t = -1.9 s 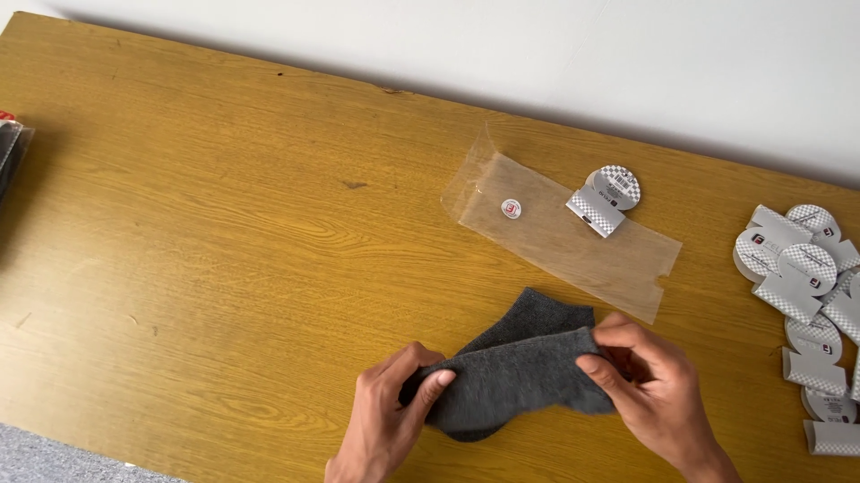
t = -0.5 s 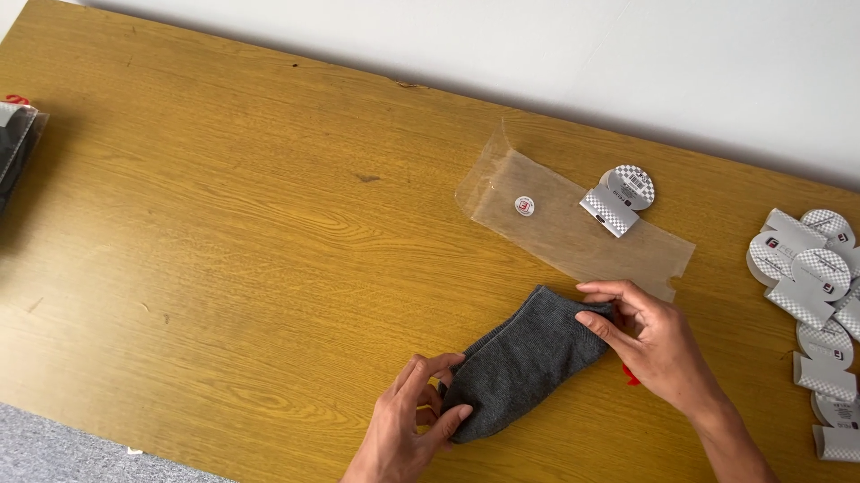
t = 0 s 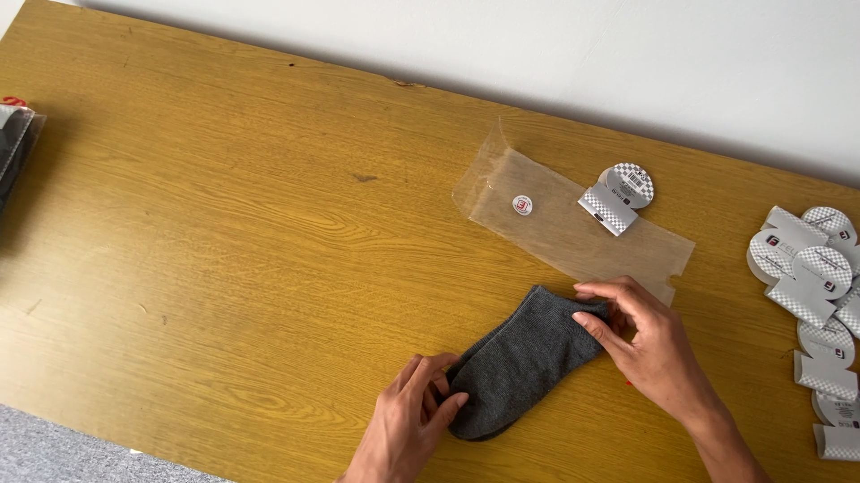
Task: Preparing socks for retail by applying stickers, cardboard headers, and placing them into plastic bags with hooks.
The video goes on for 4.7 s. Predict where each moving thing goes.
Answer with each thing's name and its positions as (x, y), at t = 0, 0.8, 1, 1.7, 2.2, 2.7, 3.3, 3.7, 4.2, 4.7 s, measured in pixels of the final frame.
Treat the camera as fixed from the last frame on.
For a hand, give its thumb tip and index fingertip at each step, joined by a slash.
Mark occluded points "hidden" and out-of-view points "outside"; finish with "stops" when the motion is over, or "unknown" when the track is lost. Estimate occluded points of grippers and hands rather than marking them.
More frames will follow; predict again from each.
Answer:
left hand: (462, 395)/(458, 359) (487, 454)/(501, 384) (483, 442)/(503, 389) (493, 437)/(497, 368) (482, 449)/(481, 426) (455, 400)/(438, 399) (449, 396)/(433, 406) (454, 404)/(439, 401) (525, 476)/(542, 389) (515, 461)/(543, 391)
right hand: (578, 320)/(576, 290) (505, 414)/(489, 365) (502, 431)/(481, 365) (511, 416)/(501, 407) (519, 410)/(516, 391) (570, 326)/(578, 314) (581, 324)/(587, 311) (577, 325)/(581, 314) (559, 243)/(551, 219) (520, 218)/(523, 204)

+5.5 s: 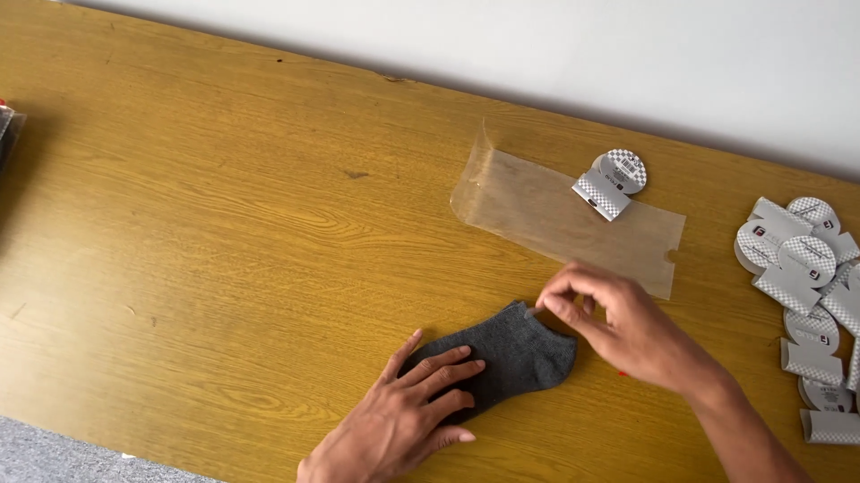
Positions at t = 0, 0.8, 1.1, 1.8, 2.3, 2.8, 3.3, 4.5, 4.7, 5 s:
pair of dark gray ankle socks: (489, 360) (484, 358) (484, 358) (484, 358) (484, 358) (484, 358) (486, 361) (453, 403) stops
small round logo sticker: (532, 311) (515, 363) (511, 358) (510, 352) (513, 356) (453, 444) stops
left hand: (478, 441)/(476, 402) (493, 406)/(486, 386) (493, 405)/(486, 386) (491, 405)/(500, 375) (491, 407)/(499, 378) (490, 407)/(499, 377) (475, 415)/(489, 384) (444, 337)/(472, 311) stops
right hand: (547, 309)/(542, 309) (524, 365)/(520, 361) (512, 360)/(519, 354) (503, 354)/(516, 315) (513, 353)/(516, 316) (515, 339)/(517, 311) (549, 353)/(538, 321) (648, 228)/(595, 164) (638, 223)/(575, 175) (618, 239)/(601, 146)

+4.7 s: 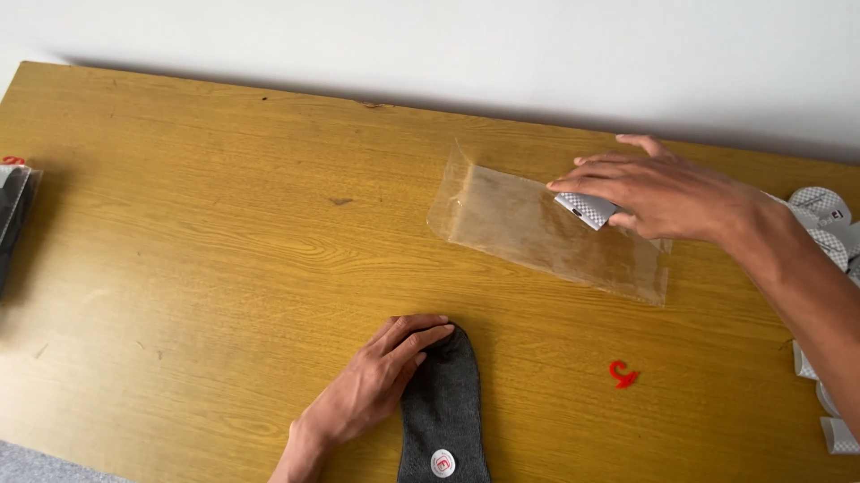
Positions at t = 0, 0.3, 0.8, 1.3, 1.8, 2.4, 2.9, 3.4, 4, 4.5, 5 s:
pair of dark gray ankle socks: (442, 420) (442, 420) (442, 420) (444, 439) (437, 437) (440, 445) (431, 445) (448, 451) (547, 470) (587, 469) (590, 477)
small round logo sticker: (442, 463) (442, 463) (442, 463) (442, 481) (436, 472) (437, 482) (428, 475) (448, 482) hidden hidden hidden
checkered cardboard header: (589, 205) (568, 199) (497, 325) (465, 343) (429, 373) (439, 384) (430, 389) (430, 401) (499, 437) (540, 441) (504, 481)
clear plastic bag: (550, 229) (550, 229) (550, 229) (550, 229) (550, 229) (550, 229) (550, 229) (550, 229) (550, 229) (456, 231) (434, 302)
left hand: (425, 356)/(451, 328) (425, 358)/(449, 328) (433, 353)/(432, 319) (440, 371)/(432, 344) (429, 355)/(420, 329) (423, 365)/(417, 345) (415, 359)/(401, 357) (408, 362)/(407, 334) (387, 235)/(437, 202) (348, 270)/(380, 273) (466, 452)/(473, 412)
right hand: (629, 226)/(559, 183) (593, 248)/(566, 156) (491, 316)/(469, 285) (469, 329)/(449, 291) (466, 386)/(433, 302) (456, 362)/(451, 343) (435, 382)/(426, 339) (437, 398)/(445, 342) (518, 441)/(502, 397) (560, 442)/(539, 390) (522, 482)/(489, 405)

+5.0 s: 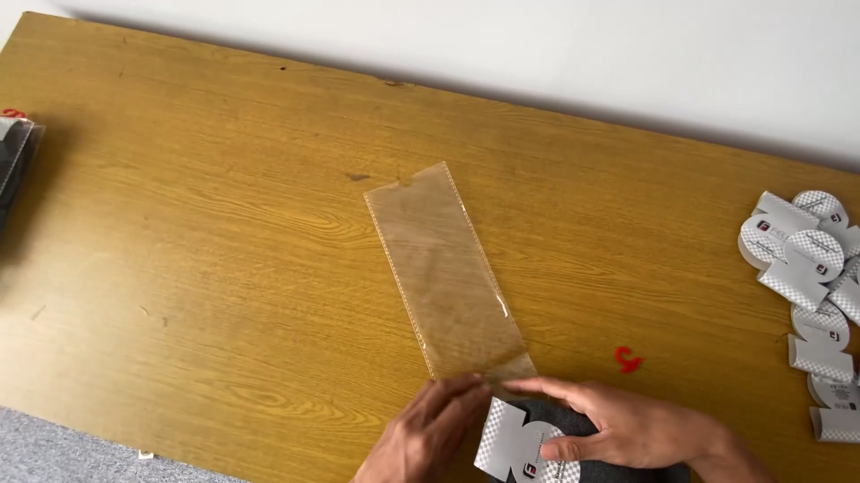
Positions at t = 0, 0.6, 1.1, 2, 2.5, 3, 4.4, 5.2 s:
pair of dark gray ankle socks: (599, 453) (587, 467) (565, 453) (532, 442) (527, 419) (518, 397) (487, 373) (484, 367)
small round logo sticker: hidden hidden outside (555, 478) (552, 449) (539, 412) (506, 395) (500, 388)
checkered cardboard header: (527, 449) (525, 445) (520, 403) (495, 384) (480, 355) (487, 332) (466, 313) (459, 314)
clear plastic bag: (449, 282) (450, 282) (424, 296) (400, 268) (394, 262) (444, 269) (440, 279) (438, 292)
left hand: (480, 427)/(488, 388) (457, 384)/(469, 374) (482, 400)/(484, 398) (494, 389)/(489, 359) (487, 374)/(482, 353) (467, 394)/(453, 331) (472, 409)/(417, 322) (472, 423)/(469, 346)
right hand: (541, 453)/(503, 383) (536, 449)/(506, 390) (534, 413)/(535, 349) (535, 413)/(545, 355) (530, 417)/(497, 394) (541, 403)/(510, 377) (541, 401)/(502, 387) (527, 407)/(492, 379)

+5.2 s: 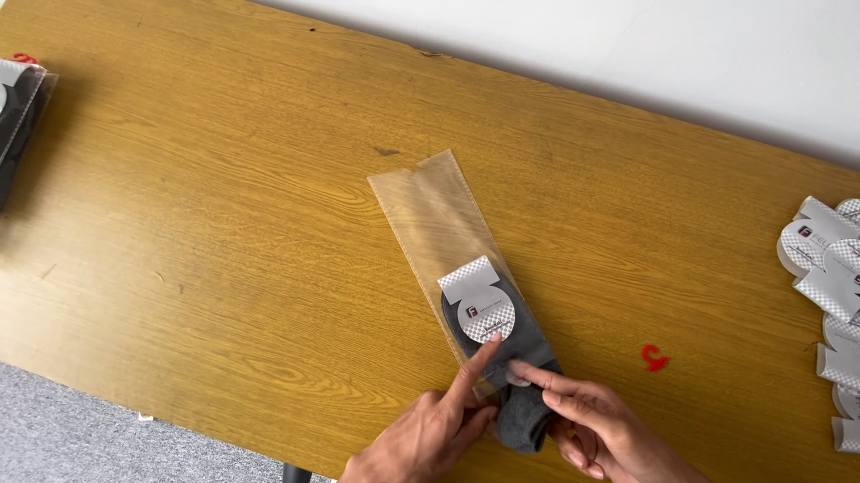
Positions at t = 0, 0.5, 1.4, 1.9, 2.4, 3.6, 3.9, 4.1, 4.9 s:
pair of dark gray ankle socks: (501, 354) (507, 349) (475, 335) (467, 368) (511, 344) (467, 388) (459, 377) (458, 380) (434, 367)
small round logo sticker: (517, 376) (524, 367) (495, 350) (491, 374) (539, 348) (494, 376) (487, 360) (487, 364) (461, 354)
checkered cardboard header: (478, 299) (481, 286) (436, 296) (413, 355) (453, 354) (407, 418) (403, 408) (398, 407) (378, 395)
clear plastic bag: (460, 275) (464, 269) (429, 295) (420, 355) (474, 352) (436, 399) (430, 391) (425, 392) (421, 374)
left hand: (488, 409)/(489, 332) (493, 402)/(482, 327) (514, 414)/(505, 333) (527, 469)/(565, 387) (416, 317)/(426, 258) (499, 334)/(485, 355) (511, 307)/(493, 318) (522, 308)/(493, 321) (538, 283)/(537, 300)
right hand: (546, 397)/(508, 366) (565, 393)/(521, 373) (561, 395)/(514, 355) (567, 377)/(501, 364) (573, 371)/(554, 354) (537, 360)/(505, 347) (536, 336)/(520, 312) (529, 358)/(514, 327) (537, 341)/(514, 325)

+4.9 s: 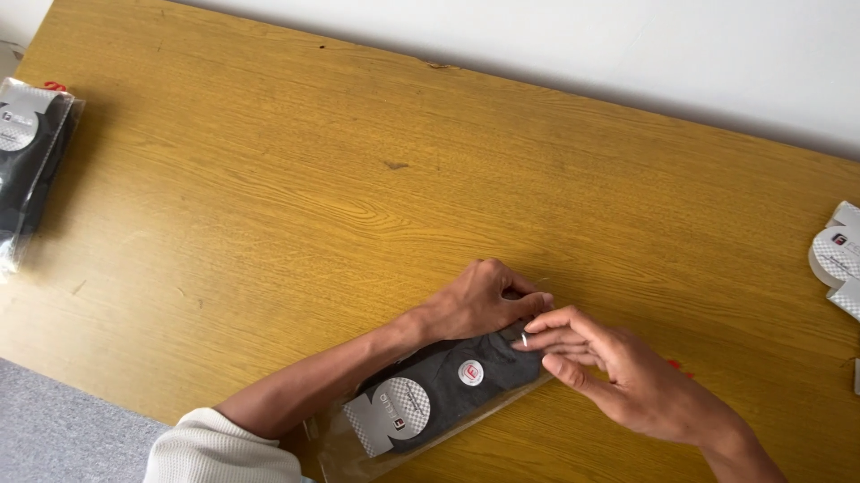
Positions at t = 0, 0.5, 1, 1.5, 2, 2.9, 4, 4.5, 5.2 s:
pair of dark gray ankle socks: (443, 385) (414, 411) (411, 395) (409, 307) (412, 306) (423, 298) (431, 303) (429, 304) (546, 304)
small round logo sticker: (470, 373) (443, 407) (438, 385) (403, 278) (404, 277) (412, 286) (417, 289) (415, 290) (512, 308)
checkered cardboard header: (387, 415) (360, 424) (356, 420) (424, 368) (428, 370) (474, 336) (483, 342) (483, 342) (613, 300)
clear plastic bag: (430, 393) (440, 408) (435, 391) (408, 280) (408, 280) (405, 289) (412, 294) (410, 295) (538, 306)
red plastic hook: (679, 368) (679, 368) (679, 368) (679, 368) (669, 395) (554, 394) (529, 365) (528, 368) (674, 295)
left hand: (550, 300)/(549, 316) (581, 348)/(581, 364) (564, 319)/(565, 337) (353, 151)/(362, 149) (425, 383)/(460, 329) (486, 277)/(477, 295) (498, 290)/(492, 304) (500, 289)/(490, 302) (450, 334)/(486, 308)
right hand: (548, 362)/(525, 342) (530, 451)/(497, 403) (569, 402)/(527, 359) (667, 404)/(662, 364) (655, 411)/(657, 400) (555, 413)/(548, 399) (521, 382)/(524, 370) (518, 389)/(522, 378) (660, 318)/(666, 305)

